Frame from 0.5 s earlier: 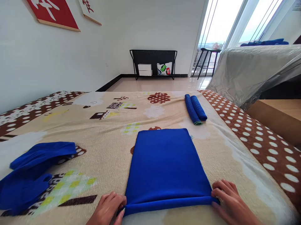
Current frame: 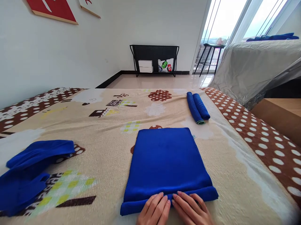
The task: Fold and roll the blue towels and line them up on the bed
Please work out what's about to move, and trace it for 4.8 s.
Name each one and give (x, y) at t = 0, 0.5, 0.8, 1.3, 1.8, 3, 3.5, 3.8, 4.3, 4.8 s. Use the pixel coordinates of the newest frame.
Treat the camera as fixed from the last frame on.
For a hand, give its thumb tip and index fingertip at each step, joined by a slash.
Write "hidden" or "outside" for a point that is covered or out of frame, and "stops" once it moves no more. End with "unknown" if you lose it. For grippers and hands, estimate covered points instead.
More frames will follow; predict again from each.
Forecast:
left hand: (161, 211)/(169, 204) (156, 213)/(166, 200) (134, 208)/(140, 190) (139, 201)/(143, 182) unknown
right hand: (186, 214)/(174, 204) (183, 211)/(173, 200) (203, 201)/(201, 183) (199, 195)/(199, 176) (214, 204)/(203, 193) (202, 199)/(198, 180) (181, 199)/(180, 177) (193, 199)/(192, 179) (194, 190)/(195, 170) (211, 201)/(201, 189)

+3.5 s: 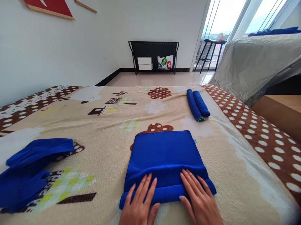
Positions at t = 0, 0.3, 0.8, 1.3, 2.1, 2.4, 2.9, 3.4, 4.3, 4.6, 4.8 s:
left hand: (157, 199)/(157, 179) (139, 199)/(145, 179) (138, 189)/(140, 172) (128, 212)/(142, 197) (150, 197)/(161, 183) (146, 192)/(150, 176) (161, 194)/(167, 177) (130, 193)/(133, 176) (136, 143)/(133, 146) (135, 140)/(132, 144) (134, 137)/(132, 140)
right hand: (181, 195)/(180, 174) (193, 195)/(191, 175) (193, 186)/(195, 166) (210, 197)/(200, 185) (191, 191)/(179, 178) (187, 190)/(186, 171) (173, 192)/(170, 174) (197, 186)/(196, 169) (188, 138)/(188, 137) (189, 136)/(190, 137) (190, 134)/(191, 134)

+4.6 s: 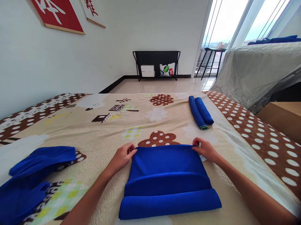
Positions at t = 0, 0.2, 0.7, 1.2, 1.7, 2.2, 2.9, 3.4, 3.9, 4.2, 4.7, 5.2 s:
left hand: (138, 149)/(135, 153) (137, 146)/(135, 150) (135, 147)/(136, 146) (163, 172)/(165, 151) (157, 174)/(167, 163) (136, 160)/(140, 149) (134, 209)/(146, 199) (159, 213)/(169, 194) (159, 215)/(170, 195) (139, 202)/(141, 182) (144, 189)/(144, 171) (132, 215)/(144, 199)
right hand: (193, 146)/(194, 146) (194, 143)/(195, 143) (195, 144)/(193, 141) (172, 171)/(169, 149) (181, 172)/(172, 160) (198, 159)/(194, 147) (210, 201)/(199, 197) (190, 212)/(175, 193) (181, 213)/(171, 192) (196, 199)/(195, 178) (191, 187)/(190, 170) (212, 202)/(201, 189)

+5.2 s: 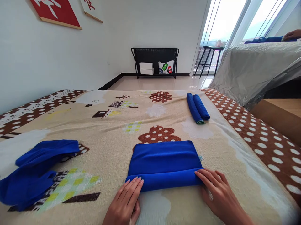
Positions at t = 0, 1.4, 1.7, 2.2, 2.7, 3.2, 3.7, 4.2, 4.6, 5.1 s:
blue towel: (165, 166) (164, 171) (165, 170) (164, 173) (164, 176) (163, 173) (163, 173) (162, 166) (162, 165) (164, 164)
left hand: (134, 197)/(144, 183) (161, 175)/(163, 162) (145, 169)/(145, 156) (132, 185)/(139, 171) (138, 184)/(146, 179) (157, 179)/(159, 162) (128, 184)/(138, 169) (157, 171)/(164, 155) (139, 173)/(143, 159) (132, 169)/(138, 161)
right hand: (205, 185)/(196, 174) (167, 178)/(167, 162) (186, 167)/(185, 154) (198, 179)/(191, 166) (196, 179)/(188, 176) (173, 180)/(170, 161) (200, 174)/(190, 157) (174, 170)/(165, 154) (190, 167)/(183, 153) (194, 161)/(189, 150)

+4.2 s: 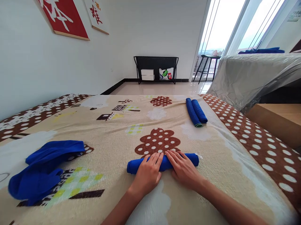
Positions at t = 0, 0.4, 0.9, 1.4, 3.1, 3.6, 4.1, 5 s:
blue towel: (164, 162) (163, 163) (164, 159) (188, 169) (196, 109) stops
blue towel: (43, 168) (43, 168) (43, 168) (43, 168) (43, 168) (43, 168) (94, 164) (171, 184)
left hand: (159, 169)/(164, 154) (142, 172)/(146, 158) (135, 167)/(141, 159) (171, 203)/(172, 188) unknown
right hand: (175, 168)/(166, 153) (189, 166)/(183, 152) (192, 158)/(188, 149) (197, 167)/(198, 149) (202, 118)/(199, 115) (212, 134)/(209, 125) (212, 158)/(205, 150) (191, 200)/(185, 192)

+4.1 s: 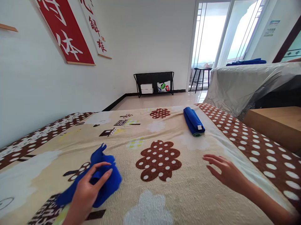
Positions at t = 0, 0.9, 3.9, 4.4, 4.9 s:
blue towel: (98, 181) (172, 200) hidden (169, 187) (169, 193)
left hand: (112, 169)/(108, 166) (168, 207)/(177, 201) unknown
right hand: (211, 168)/(204, 161) (189, 212)/(183, 204) unknown

